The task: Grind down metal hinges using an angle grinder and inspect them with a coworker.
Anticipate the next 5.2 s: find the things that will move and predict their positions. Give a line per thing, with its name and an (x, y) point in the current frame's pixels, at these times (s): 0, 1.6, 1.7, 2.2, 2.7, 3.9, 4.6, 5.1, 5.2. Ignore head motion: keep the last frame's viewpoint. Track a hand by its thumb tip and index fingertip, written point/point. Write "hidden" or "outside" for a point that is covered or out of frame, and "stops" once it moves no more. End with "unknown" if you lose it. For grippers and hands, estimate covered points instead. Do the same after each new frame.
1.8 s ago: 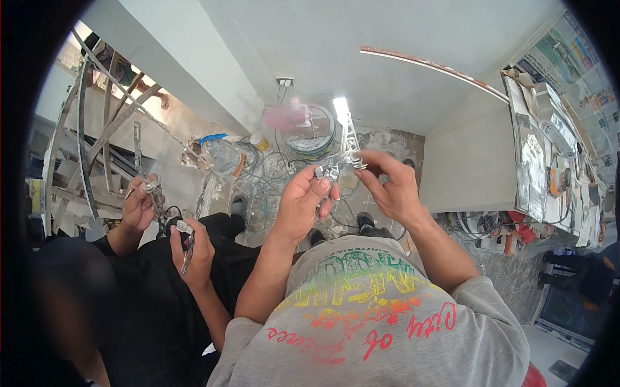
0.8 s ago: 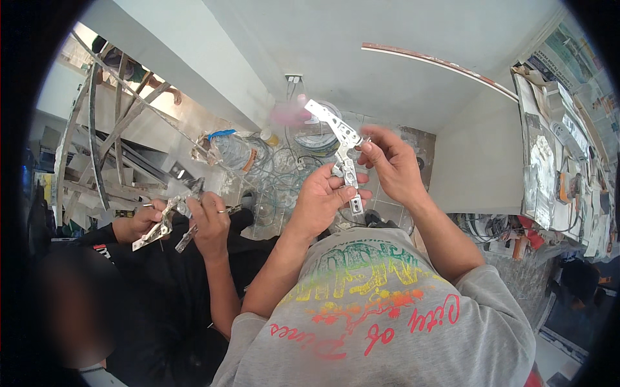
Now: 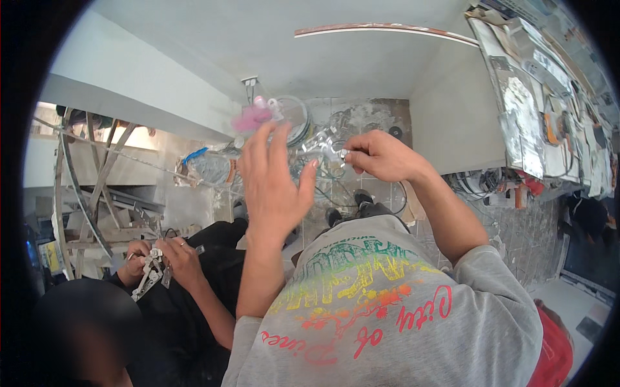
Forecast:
silver metal hinge: (324, 146) (330, 141) (321, 146) (305, 170) (268, 156) (333, 149) (391, 108) (360, 102) (352, 101)
left hand: (312, 161)/(298, 139) (324, 172)/(320, 166) (321, 173)/(315, 169) (305, 185)/(309, 184) (273, 171)/(280, 170) (330, 167)/(329, 169) (368, 112)/(360, 117) (339, 106)/(339, 112) (334, 106)/(334, 111)
right hand: (351, 156)/(349, 157) (333, 135)/(326, 134) (330, 138)/(322, 138) (311, 161)/(312, 162) (271, 151)/(270, 154) (335, 155)/(347, 162) (392, 127)/(396, 127) (397, 82)/(386, 81) (384, 78)/(373, 81)

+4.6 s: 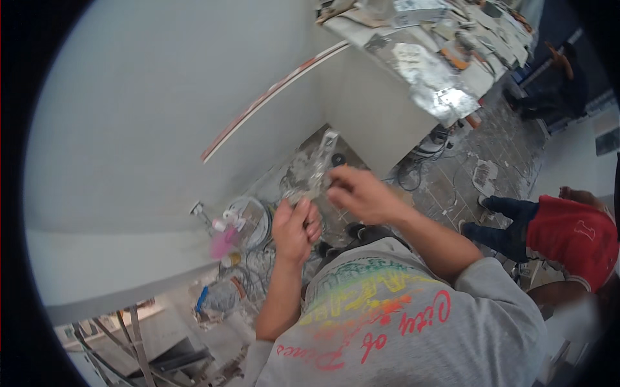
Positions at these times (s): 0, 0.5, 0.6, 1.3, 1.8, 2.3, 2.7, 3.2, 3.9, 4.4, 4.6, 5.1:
silver metal hinge: (317, 180) (290, 200) (285, 204) (309, 206) (318, 177) (306, 150) (301, 193) (306, 197) (309, 196) (315, 182) (322, 173) (331, 183)
left hand: (303, 200)/(300, 208) (279, 218)/(283, 221) (276, 221)/(279, 224) (294, 215)/(295, 221) (303, 186)/(306, 196) (289, 173)/(287, 181) (293, 203)/(290, 208) (292, 201)/(288, 207) (297, 201)/(297, 205) (307, 188)/(308, 192) (312, 177)/(313, 181) (327, 189)/(329, 189)
right hand: (329, 195)/(332, 190) (304, 159)/(295, 162) (291, 164)/(285, 172) (327, 150)/(319, 170) (348, 121)/(336, 138) (314, 122)/(321, 120) (309, 187)/(326, 185) (319, 206)/(328, 192) (315, 169)/(328, 171) (316, 156)/(328, 160) (321, 151)/(331, 157) (324, 167)/(332, 168)

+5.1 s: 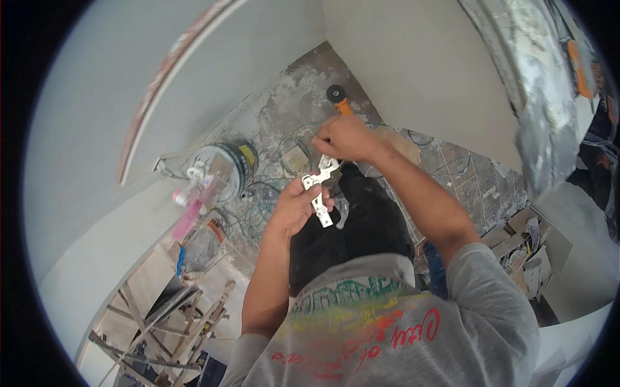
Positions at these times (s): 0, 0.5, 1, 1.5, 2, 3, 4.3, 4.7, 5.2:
silver metal hinge: (325, 172) (308, 140) (306, 116) (296, 109) (300, 111) (318, 131) (310, 125) (301, 118) (321, 119)
orange angle grinder: (344, 108) (346, 110) (350, 107) (350, 113) (354, 114) (342, 99) (342, 100) (343, 107) (354, 122)
left hand: (317, 183)/(320, 178) (307, 141)/(311, 141) (304, 120)/(307, 119) (296, 114)/(298, 113) (296, 116)/(298, 115) (337, 135)/(318, 126) (313, 130)/(311, 125) (299, 120)/(300, 120) (315, 122)/(318, 124)
right hand: (317, 144)/(329, 143) (352, 120)/(360, 114) (347, 118)/(353, 109) (349, 122)/(350, 111) (353, 121)/(350, 111) (337, 104)/(335, 102) (335, 108)/(334, 99) (338, 120)/(340, 108) (352, 132)/(357, 118)

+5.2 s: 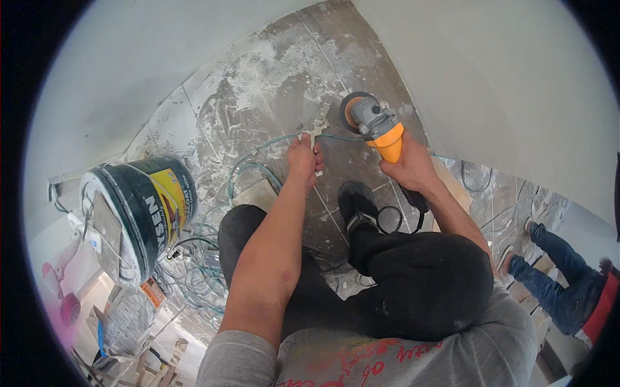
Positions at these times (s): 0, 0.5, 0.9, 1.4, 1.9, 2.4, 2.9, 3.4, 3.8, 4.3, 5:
silver metal hinge: (318, 129) (330, 136) (335, 136) (331, 135) (331, 135) (332, 134) (328, 120) (327, 127) (330, 138) (323, 135) (329, 136)
orange angle grinder: (387, 141) (387, 156) (385, 158) (382, 156) (380, 155) (381, 155) (401, 148) (395, 138) (385, 149) (376, 151) (379, 152)
left hand: (306, 133)/(310, 137) (318, 139)/(320, 153) (323, 140)/(323, 152) (322, 136)/(317, 145) (324, 136)/(317, 145) (323, 136)/(318, 146) (323, 129)/(322, 136) (319, 134)/(324, 139) (322, 148)/(327, 151) (317, 150)/(318, 153) (318, 149)/(317, 149)
right hand: (384, 161)/(396, 134) (386, 176)/(397, 153) (386, 178)/(394, 154) (385, 177)/(393, 152) (385, 175)/(391, 151) (383, 176)/(392, 153) (399, 169)/(409, 144) (395, 162)/(405, 135) (386, 172)/(396, 149) (383, 173)/(391, 148) (382, 173)/(391, 150)

